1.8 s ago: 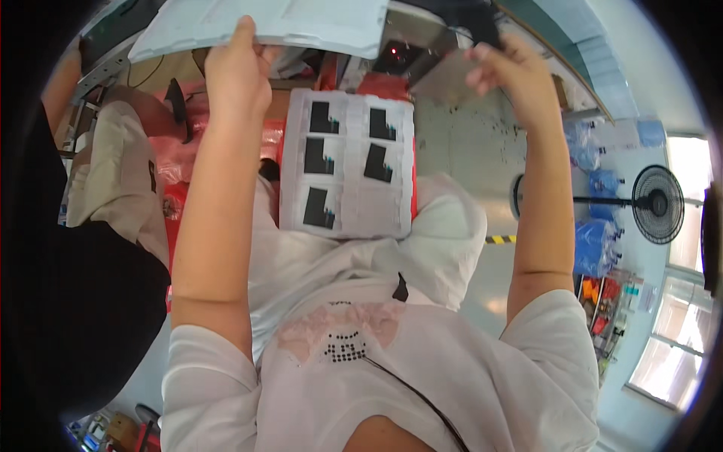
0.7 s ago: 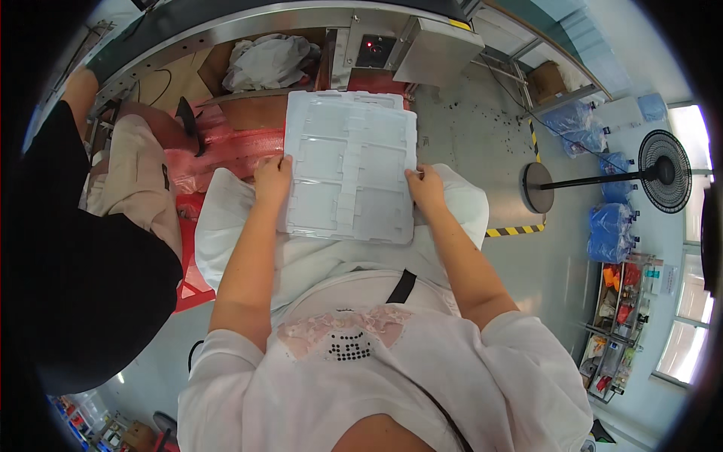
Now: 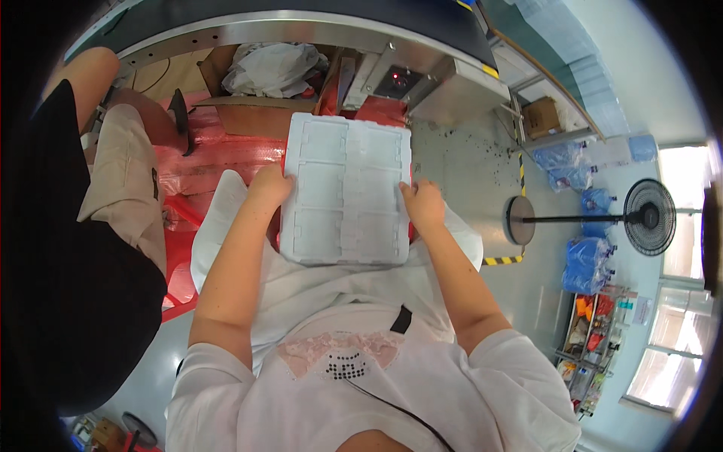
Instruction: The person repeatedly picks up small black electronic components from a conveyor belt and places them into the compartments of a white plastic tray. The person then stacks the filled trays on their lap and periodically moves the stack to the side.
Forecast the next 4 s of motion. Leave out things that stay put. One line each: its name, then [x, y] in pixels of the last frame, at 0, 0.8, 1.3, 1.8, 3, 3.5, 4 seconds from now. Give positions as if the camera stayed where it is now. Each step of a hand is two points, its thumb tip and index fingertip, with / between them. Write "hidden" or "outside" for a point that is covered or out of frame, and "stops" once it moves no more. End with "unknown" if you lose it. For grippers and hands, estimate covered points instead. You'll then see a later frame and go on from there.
flat black electronic component: hidden hidden [334, 69] [326, 145] hidden [318, 141] [318, 141]
flat black electronic component: hidden hidden hidden hidden outside [370, 153] [373, 189]
left hand: [292, 177]/[280, 176] outside [319, 36]/[323, 27] [326, 131]/[327, 117] [329, 98]/[331, 87] unknown
right hand: [402, 183]/[415, 185] outside [390, 143]/[380, 131] [378, 176]/[380, 160] outside [382, 161]/[374, 135] [379, 234]/[374, 206]

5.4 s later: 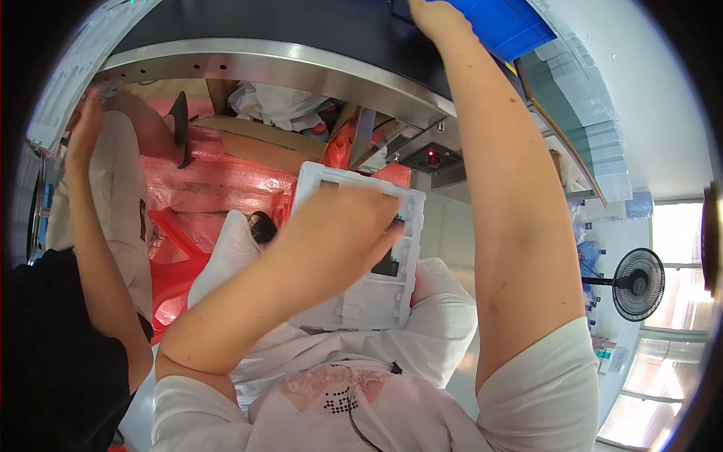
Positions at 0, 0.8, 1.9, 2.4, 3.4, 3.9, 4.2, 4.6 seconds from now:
white plastic compartment tray: hidden hidden [237, 90] [324, 164] [345, 247] [343, 247] [355, 262] [353, 253]
left hand: [384, 230]/[377, 202] [360, 8]/[355, 6] [318, 174]/[308, 152] [233, 249]/[240, 200] [280, 272]/[268, 262] [292, 289]/[273, 281] [339, 196]/[320, 203] [340, 191]/[325, 201]
right hand: [415, 0]/[438, 14] [378, 305]/[370, 289] [370, 324]/[378, 303] [387, 298]/[389, 292] [396, 278]/[404, 276] [391, 278]/[399, 274] [399, 256]/[413, 241] outside/[407, 8]

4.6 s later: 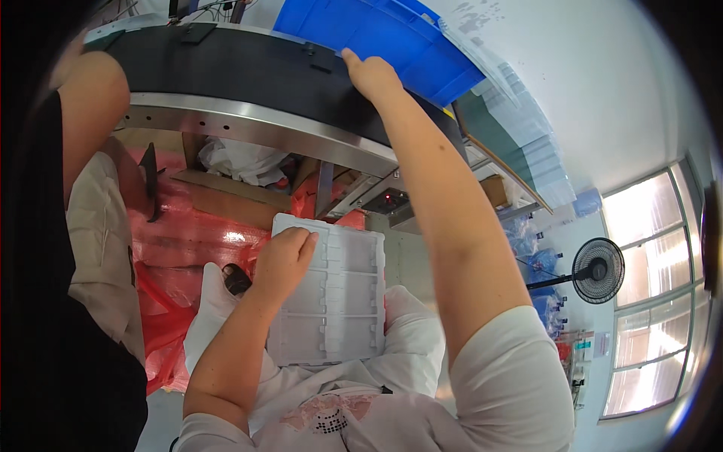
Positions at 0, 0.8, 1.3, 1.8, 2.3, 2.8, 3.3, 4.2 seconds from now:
flat black electronic component: [322, 60] [372, 253] [348, 250] [355, 253] stops
flat black electronic component: [197, 34] [271, 126] [340, 209] [305, 242] stops
left hand: [316, 236]/[303, 246] [278, 44]/[259, 33] [329, 206]/[323, 187] [306, 264]/[300, 232] [342, 263]/[345, 239] [246, 35]/[227, 28] unknown
right hand: [344, 58]/[361, 71] [374, 251]/[370, 237] [345, 280]/[342, 260] [354, 285]/[357, 263] [354, 64]/[362, 60] [361, 76]/[367, 66] [365, 290]/[356, 274] [427, 312]/[443, 297]

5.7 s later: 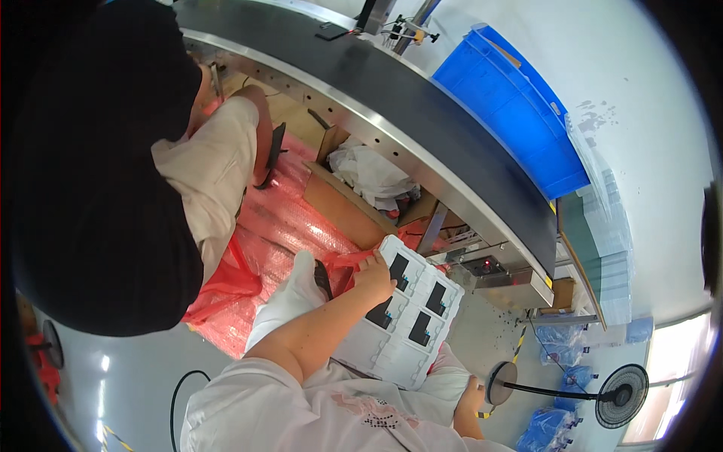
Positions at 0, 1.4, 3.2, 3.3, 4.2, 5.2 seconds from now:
right hand: [473, 377]/[477, 385] [473, 377]/[477, 386] [390, 348]/[386, 334] [385, 350]/[383, 335] [400, 318]/[404, 312] [494, 158]/[516, 153]

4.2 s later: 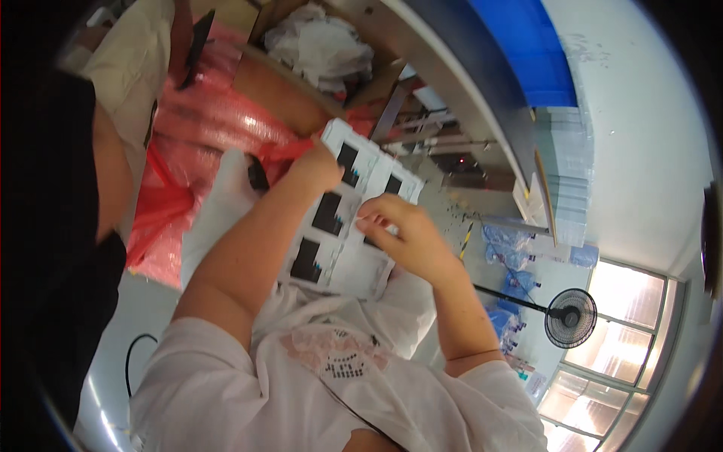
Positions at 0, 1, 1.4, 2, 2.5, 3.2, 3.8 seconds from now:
left hand: [339, 169]/[309, 134] [337, 172]/[309, 142] [337, 169]/[310, 137] [342, 151]/[316, 125] [340, 157]/[315, 127] [339, 157]/[316, 128] outside/[585, 447]
right hand: [361, 228]/[364, 219] [499, 46]/[517, 50] [437, 135]/[492, 123] [460, 134]/[491, 120] [458, 139]/[490, 122] [460, 144]/[489, 120] [443, 141]/[478, 108]

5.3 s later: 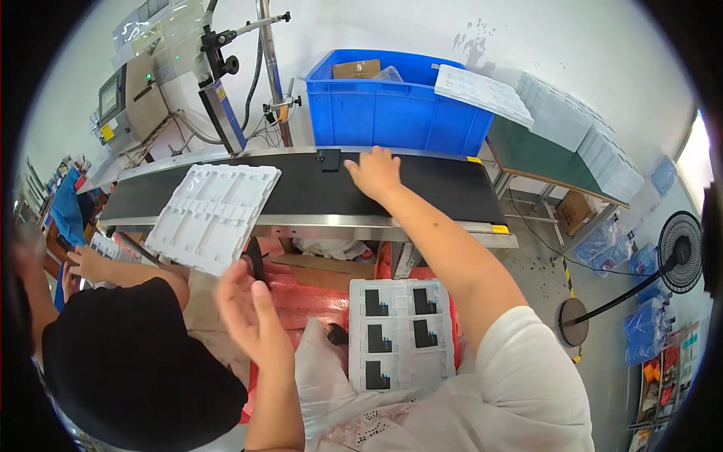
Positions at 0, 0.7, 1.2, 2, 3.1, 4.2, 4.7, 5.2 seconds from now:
white plastic compartment tray: [215, 215] [264, 215] [328, 279] [393, 332] [401, 324] [401, 335] stops
flat black electronic component: [329, 159] [419, 264] [428, 366] hidden hidden hidden hidden hidden
flat black electronic component: hidden hidden hidden hidden [290, 163] [377, 158] [428, 258] [423, 297]
flat black electronic component: hidden hidden hidden hidden [219, 174] [296, 159] [340, 235] [378, 297]
left hand: [255, 288]/[235, 270] [261, 258]/[261, 252] [271, 348]/[268, 330] [338, 382]/[335, 366] [358, 357]/[344, 360] [309, 164]/[287, 165] [328, 230]/[319, 223] [377, 287]/[376, 283]
right hand: [348, 165]/[364, 161] [412, 274]/[411, 264] [431, 378]/[427, 357] [466, 367]/[460, 367] [435, 416]/[444, 411] [378, 164]/[400, 163] [437, 258]/[436, 239] [429, 289]/[422, 278]

